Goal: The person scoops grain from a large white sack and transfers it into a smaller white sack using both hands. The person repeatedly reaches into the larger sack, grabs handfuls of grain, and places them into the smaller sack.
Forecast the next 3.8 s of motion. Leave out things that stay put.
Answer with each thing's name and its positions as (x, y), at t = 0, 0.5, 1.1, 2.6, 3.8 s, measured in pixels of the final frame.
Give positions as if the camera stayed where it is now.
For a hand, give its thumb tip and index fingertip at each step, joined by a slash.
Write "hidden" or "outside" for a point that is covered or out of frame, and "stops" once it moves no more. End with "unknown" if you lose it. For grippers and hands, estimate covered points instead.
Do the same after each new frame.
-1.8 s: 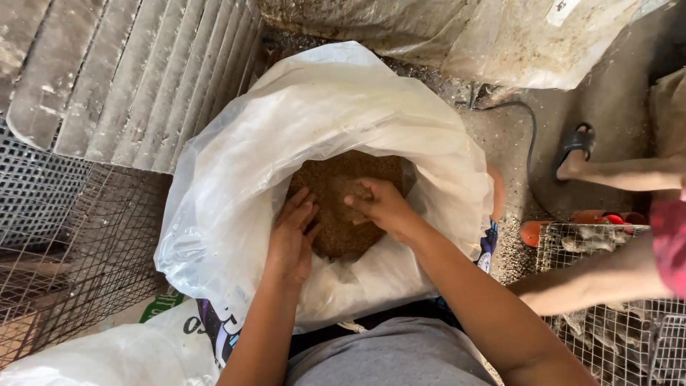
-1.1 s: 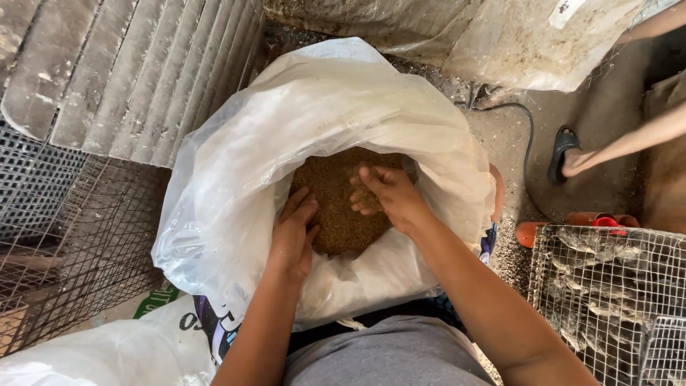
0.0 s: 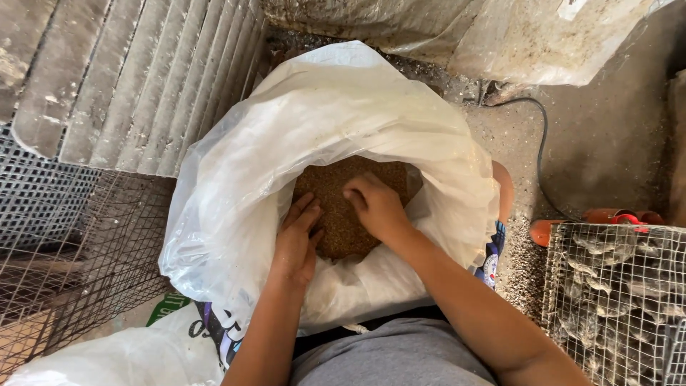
right hand: (348, 194)/(345, 193) (376, 180)/(379, 183) (357, 188)/(359, 183) (359, 177)/(362, 190) (354, 179)/(356, 181)

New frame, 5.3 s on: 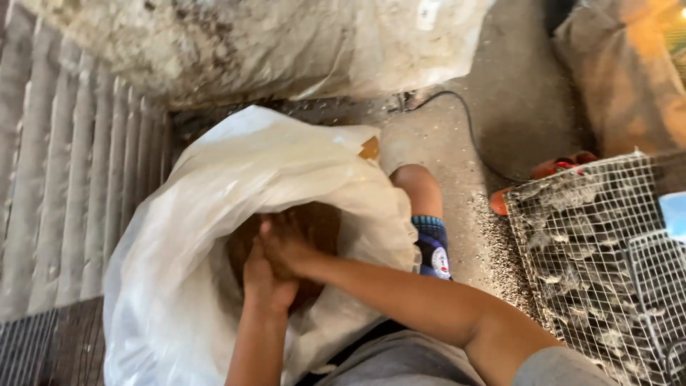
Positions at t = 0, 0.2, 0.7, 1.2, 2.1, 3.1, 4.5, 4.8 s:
left hand: (257, 235)/(275, 224) (256, 234)/(272, 217) (259, 239)/(277, 225) (255, 239)/(270, 223) (275, 233)/(272, 238) (292, 284)/(293, 244) (271, 235)/(286, 225) (256, 229)/(278, 221)
right hand: (267, 214)/(270, 206) (271, 213)/(273, 203) (260, 230)/(261, 210) (249, 246)/(248, 217) (310, 262)/(321, 269) (322, 261)/(315, 257) (280, 239)/(267, 232) (285, 242)/(271, 237)

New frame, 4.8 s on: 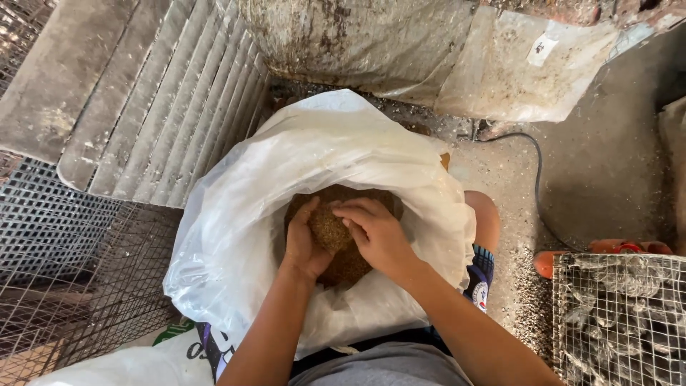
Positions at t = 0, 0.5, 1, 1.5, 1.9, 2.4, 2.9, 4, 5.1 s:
handful of brown grain: (328, 227) (334, 226) (340, 227) (351, 236) (354, 236) (355, 234) (354, 235) outside outside
left hand: (316, 200)/(337, 200) (325, 205)/(340, 200) (332, 203)/(346, 200) (344, 209)/(361, 207) (347, 208)/(365, 209) (349, 205)/(366, 206) (348, 207)/(364, 208) outside outside
right hand: (345, 219)/(334, 211) (372, 199)/(350, 203) (357, 210)/(349, 206) (354, 211)/(343, 213) (351, 214)/(340, 215) (350, 218)/(339, 218) (348, 214)/(337, 214) (353, 206)/(347, 203) (348, 194)/(344, 193)

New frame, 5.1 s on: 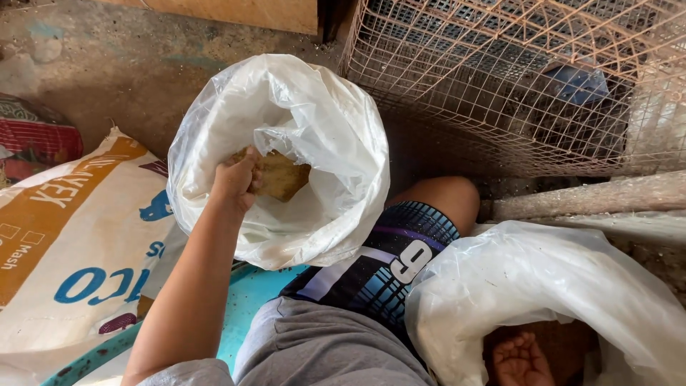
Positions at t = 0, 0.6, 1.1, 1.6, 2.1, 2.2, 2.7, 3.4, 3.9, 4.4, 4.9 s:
left hand: (254, 149)/(256, 157) (254, 148)/(260, 162) (257, 152)/(259, 166) (245, 158)/(253, 177) (264, 161)/(250, 172) (266, 159)/(250, 171) (244, 168)/(259, 167) (265, 191)/(277, 169) (268, 173)/(252, 160) outside/(543, 377) (465, 335)/(497, 324)
right hand: (532, 341)/(532, 336) (529, 343)/(530, 337) (523, 339)/(522, 334) (523, 340)/(521, 335) (523, 339)/(520, 334) (523, 340)/(521, 335) (522, 339)/(521, 335) (521, 362)/(531, 341) (543, 378)/(548, 363) outside/(508, 379) (472, 353)/(506, 330)

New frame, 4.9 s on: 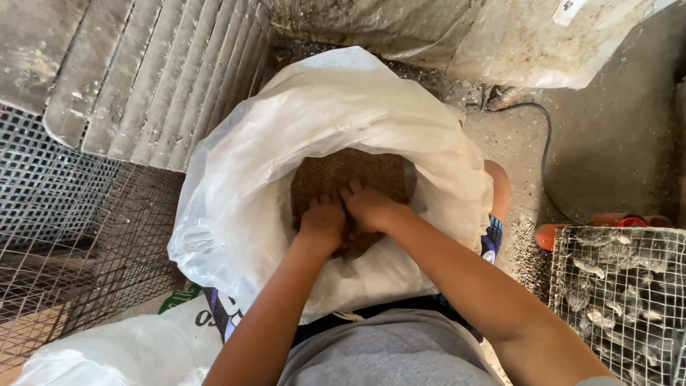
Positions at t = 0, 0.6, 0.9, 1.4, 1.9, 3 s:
handful of brown grain: hidden (348, 179) (341, 196) (327, 207) (326, 212) (325, 218)
left hand: (332, 239)/(330, 203) (348, 192)/(329, 171) (327, 158)/(332, 171) (311, 179)/(335, 177) (306, 181)/(335, 182) (304, 179)/(346, 181)
right hand: (349, 236)/(340, 191) (353, 190)/(359, 169) (348, 158)/(349, 163) (333, 185)/(329, 166) (340, 191)/(334, 180) (334, 205)/(339, 206)

